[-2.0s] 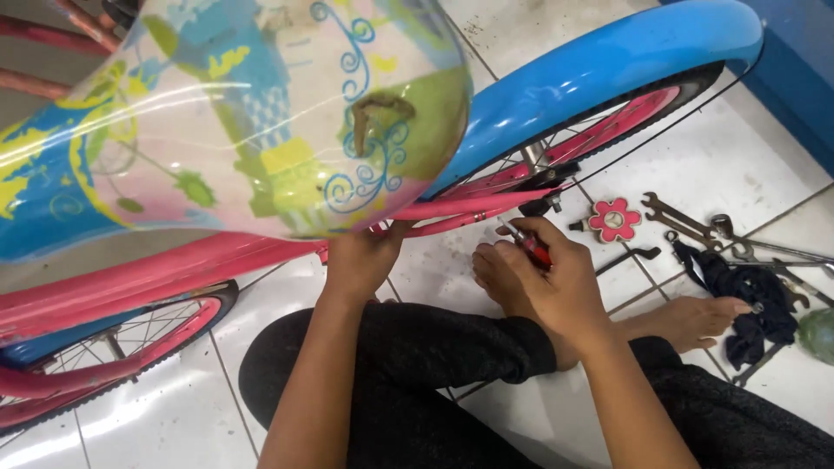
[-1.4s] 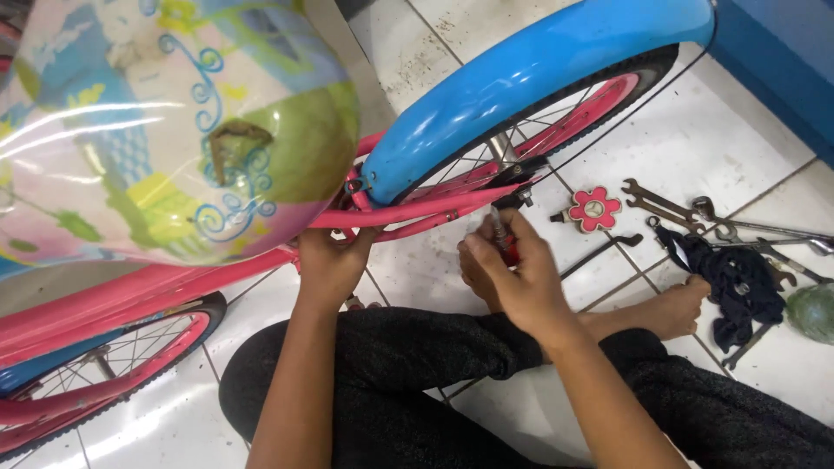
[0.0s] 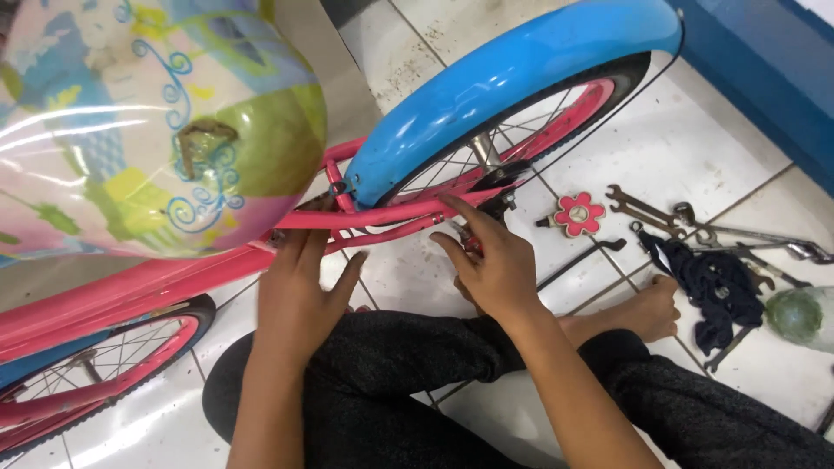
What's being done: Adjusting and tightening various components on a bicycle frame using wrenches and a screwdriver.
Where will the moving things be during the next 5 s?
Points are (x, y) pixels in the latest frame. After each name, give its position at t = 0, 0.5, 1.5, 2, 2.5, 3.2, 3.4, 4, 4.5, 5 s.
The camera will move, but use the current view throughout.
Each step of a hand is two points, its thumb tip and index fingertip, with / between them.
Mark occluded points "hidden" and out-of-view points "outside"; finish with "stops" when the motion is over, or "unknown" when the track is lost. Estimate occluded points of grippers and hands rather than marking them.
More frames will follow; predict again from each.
red-handled screwdriver: (468, 241) (461, 204) (471, 208) (474, 213) (473, 219) (477, 214) (476, 214) (475, 217) (479, 217) (484, 219)
left hand: (358, 258)/(333, 219) (93, 236)/(113, 291) (85, 244)/(124, 308) (88, 247)/(123, 307) (85, 245)/(122, 301) (79, 248)/(124, 308) (87, 247)/(128, 305) (86, 247)/(128, 303) (87, 247)/(131, 304) (95, 243)/(137, 300)
right hand: (439, 234)/(447, 197) (450, 216)/(464, 197) (450, 213)/(463, 194) (450, 214)/(465, 195) (446, 220)/(464, 200) (452, 220)/(467, 198) stops

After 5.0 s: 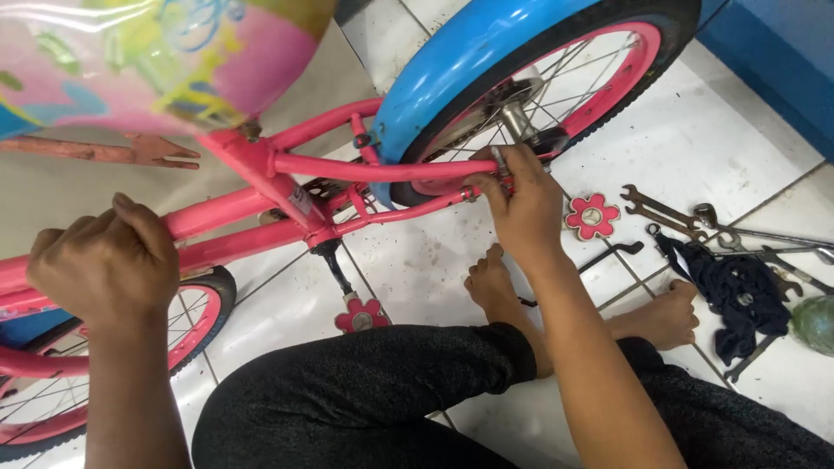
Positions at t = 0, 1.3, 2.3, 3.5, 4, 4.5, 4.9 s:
pink and blue child's bicycle: (287, 195) (289, 200) (292, 197) (271, 207) (258, 212) (237, 220) (256, 207)
red-handled screwdriver: (504, 173) (500, 171) (504, 171) (487, 256) (486, 230) (502, 236) (515, 241)
left hand: (106, 197)/(146, 259) (100, 211)/(143, 266) (108, 207)/(152, 262) (105, 186)/(130, 229) (78, 203)/(101, 248) (49, 240)/(78, 279) (78, 209)/(101, 249)
right hand: (473, 177)/(485, 158) (466, 177)/(478, 162) (472, 174)/(478, 159) (488, 265)/(481, 230) (483, 239)/(483, 212) (497, 230)/(495, 200) (499, 226)/(495, 196)

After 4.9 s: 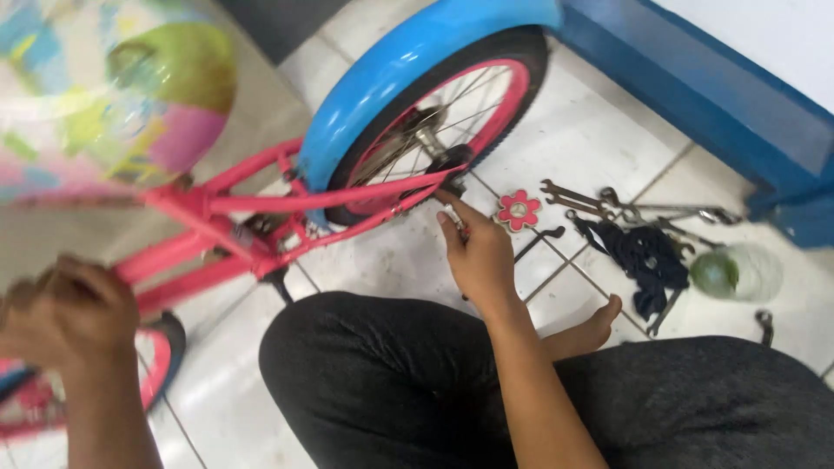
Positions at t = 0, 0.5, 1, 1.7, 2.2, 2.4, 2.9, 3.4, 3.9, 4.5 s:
pink and blue child's bicycle: (228, 234) (225, 239) (237, 239) (232, 232) (236, 226) (240, 228) (231, 242) (244, 222) stops
red-handled screwdriver: (460, 228) (460, 223) (439, 238) (436, 265) (426, 273) (423, 274) (427, 241) (443, 253) (422, 260) (408, 268)
left hand: (60, 257)/(86, 291) (55, 276)/(96, 305) (69, 273)/(106, 304) (318, 226)/(292, 195) (310, 210)/(306, 190) (313, 210)/(308, 191) (329, 211)/(284, 189) (324, 239)/(305, 207) (304, 247)/(295, 208) (319, 242)/(308, 213)
right hand: (444, 218)/(438, 193) (439, 219)/(430, 196) (420, 233)/(411, 209) (403, 265)/(402, 229) (397, 276)/(389, 248) (394, 274)/(389, 248) (395, 235)/(396, 208) (419, 243)/(415, 223) (402, 257)/(397, 239) (400, 272)/(388, 259)

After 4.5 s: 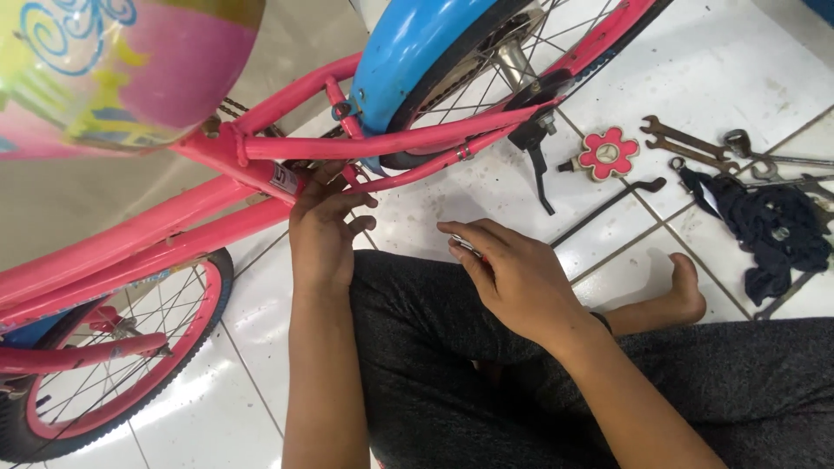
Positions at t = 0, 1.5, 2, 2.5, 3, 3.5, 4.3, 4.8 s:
pink and blue child's bicycle: (267, 173) (219, 192) (231, 192) (249, 189) (248, 181) (244, 178) (242, 187) (249, 183)
red-handled screwdriver: (469, 248) (347, 206) (370, 201) (415, 176) (479, 175) (498, 194) (515, 188) (504, 194)
left hand: (358, 201)/(346, 163) (357, 188)/(318, 134) (365, 174)/(319, 126) (374, 161)/(327, 115) (381, 149)/(331, 96) (372, 138)/(341, 102) (372, 167)/(327, 128) (378, 155)/(331, 118)
right hand: (458, 252)/(444, 233) (313, 193)/(325, 126) (328, 195)/(386, 114) (387, 179)/(383, 120) (446, 172)/(445, 120) (474, 189)/(473, 130) (486, 180)/(494, 117) (475, 188)/(475, 139)

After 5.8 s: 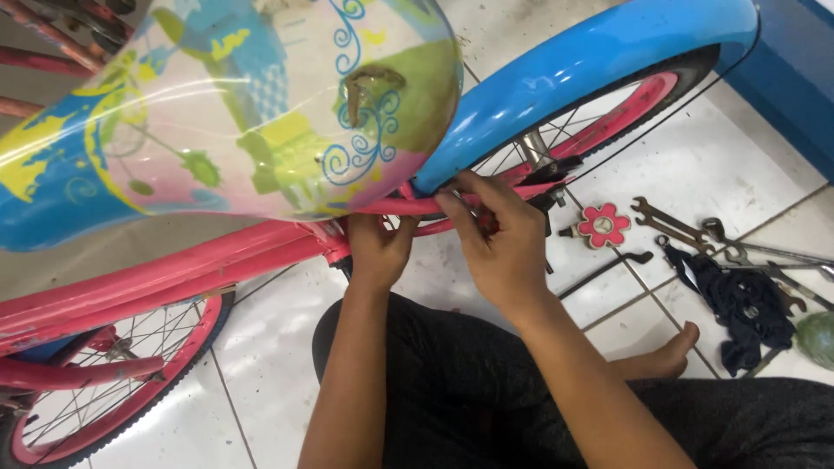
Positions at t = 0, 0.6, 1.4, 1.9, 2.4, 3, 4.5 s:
pink and blue child's bicycle: (326, 234) (335, 242) (327, 245) (326, 246) (321, 217) (318, 214) (311, 217)
red-handled screwdriver: (480, 218) (469, 218) (466, 208) (502, 232) (531, 255) hidden hidden
left hand: (416, 213)/(406, 190) (420, 222)/(409, 196) (427, 223)/(411, 199) (432, 226)/(408, 200) (361, 267)/(345, 249) (220, 237)/(212, 219) (222, 243)/(203, 222)
right hand: (438, 199)/(442, 177) (442, 179)/(443, 177) (435, 183)/(447, 168) (473, 205)/(480, 197) (504, 228)/(518, 201) (500, 205)/(495, 185) (493, 214)/(495, 193)

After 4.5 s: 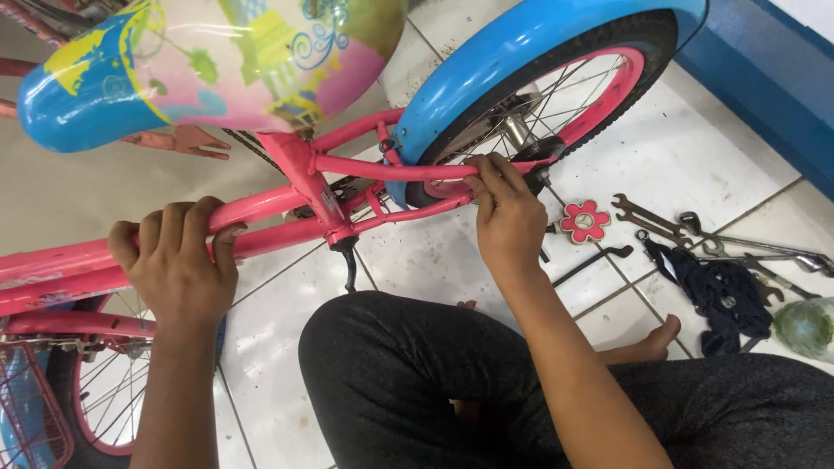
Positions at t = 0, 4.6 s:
pink and blue child's bicycle: (313, 189) (332, 184)
left hand: (233, 218)/(215, 198) outside/(98, 465)

